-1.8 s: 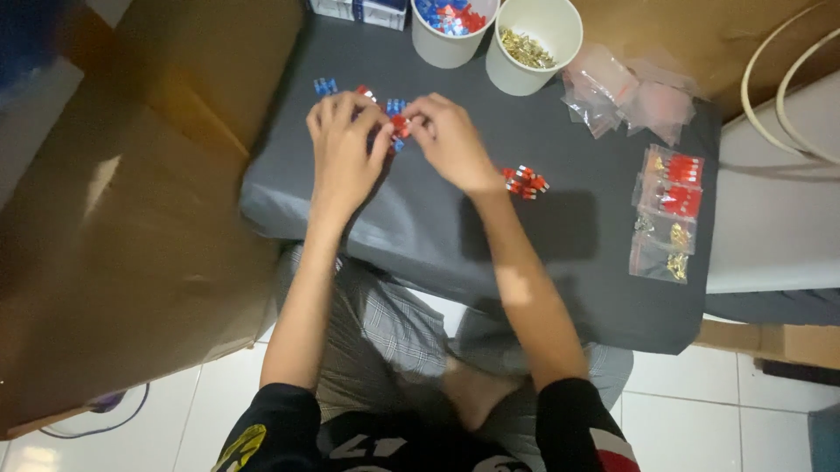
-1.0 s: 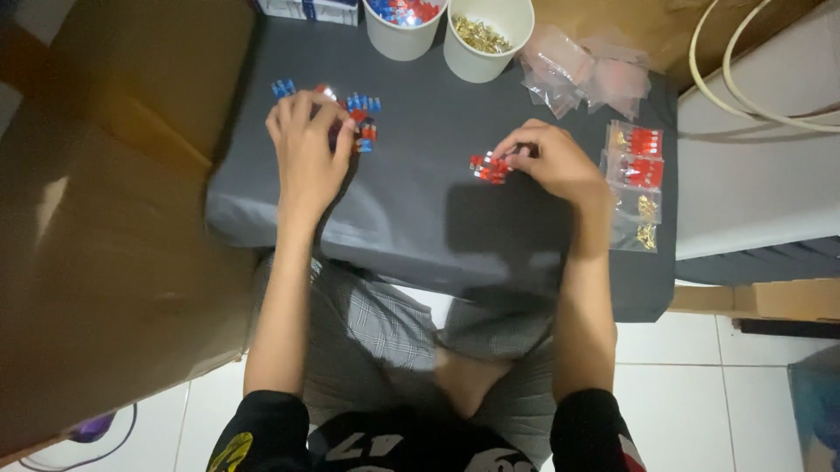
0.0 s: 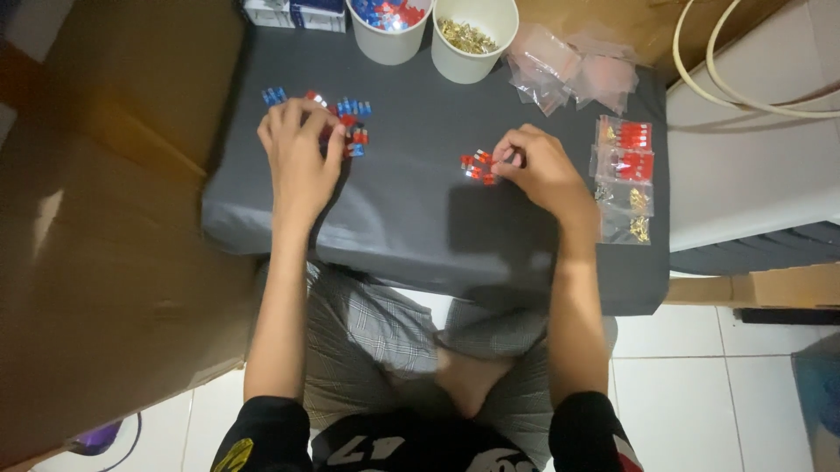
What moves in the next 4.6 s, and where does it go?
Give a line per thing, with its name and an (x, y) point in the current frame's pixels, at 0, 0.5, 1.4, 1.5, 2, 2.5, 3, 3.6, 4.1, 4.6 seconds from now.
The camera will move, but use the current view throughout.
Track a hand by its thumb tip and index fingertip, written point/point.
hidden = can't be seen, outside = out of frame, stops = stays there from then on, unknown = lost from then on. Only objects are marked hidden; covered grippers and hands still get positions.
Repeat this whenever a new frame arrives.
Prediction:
red blade fuse: hidden hidden (356, 129) (354, 125) (408, 137) (507, 160) (507, 162) hidden hidden hidden
left hand: (341, 126)/(336, 137) (341, 126)/(337, 137) (347, 137)/(341, 138) (346, 138)/(341, 139) (401, 147)/(394, 147) (485, 175)/(487, 160) (462, 168)/(462, 161) (471, 169)/(471, 162) (368, 161)/(358, 145) (353, 162)/(342, 152)
right hand: (496, 169)/(497, 162) (476, 172)/(481, 161) (362, 138)/(351, 120) (355, 131)/(345, 122) (413, 141)/(408, 133) (514, 159)/(515, 158) (514, 163)/(513, 162) (512, 159)/(507, 158) (402, 139)/(395, 132) (371, 134)/(362, 131)

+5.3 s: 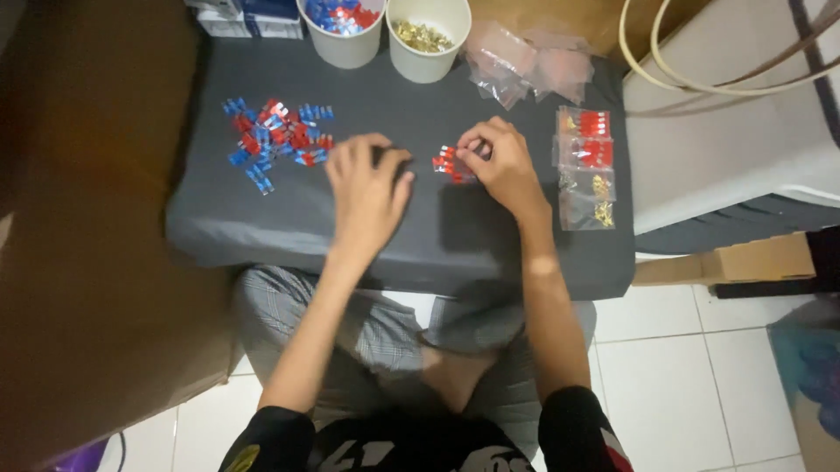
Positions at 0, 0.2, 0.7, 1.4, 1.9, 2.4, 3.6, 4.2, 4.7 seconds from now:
red blade fuse: hidden hidden hidden hidden (324, 145) (420, 163) hidden hidden hidden
left hand: (408, 176)/(405, 161) (449, 182)/(448, 169) (428, 175)/(429, 167) (400, 171)/(396, 164) (315, 165)/(306, 161) (414, 173)/(407, 167) (431, 176)/(423, 180) (428, 175)/(424, 173) (386, 175)/(376, 155)
right hand: (459, 155)/(460, 148) (465, 154)/(468, 153) (456, 170)/(465, 154) (408, 154)/(409, 148) (331, 152)/(328, 142) (422, 163)/(425, 160) (463, 176)/(478, 168) (441, 170)/(442, 158) (388, 157)/(391, 146)

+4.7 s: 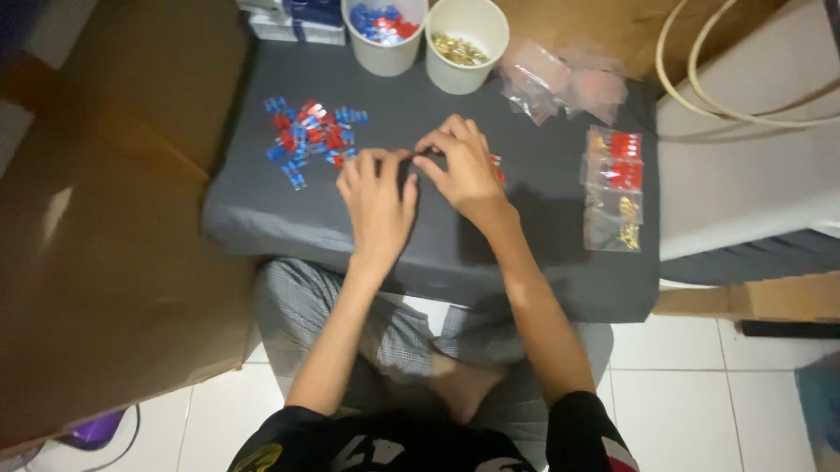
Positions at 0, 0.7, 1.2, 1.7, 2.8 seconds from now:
red blade fuse: hidden (334, 132) (337, 126) (469, 168) hidden
left hand: (413, 181)/(406, 160) (334, 173)/(326, 167) (327, 164)/(328, 169) (451, 170)/(445, 171) (478, 112)/(478, 119)
right hand: (417, 164)/(420, 153) (339, 139)/(337, 130) (336, 120)/(340, 121) (475, 165)/(476, 169) (570, 110)/(582, 87)

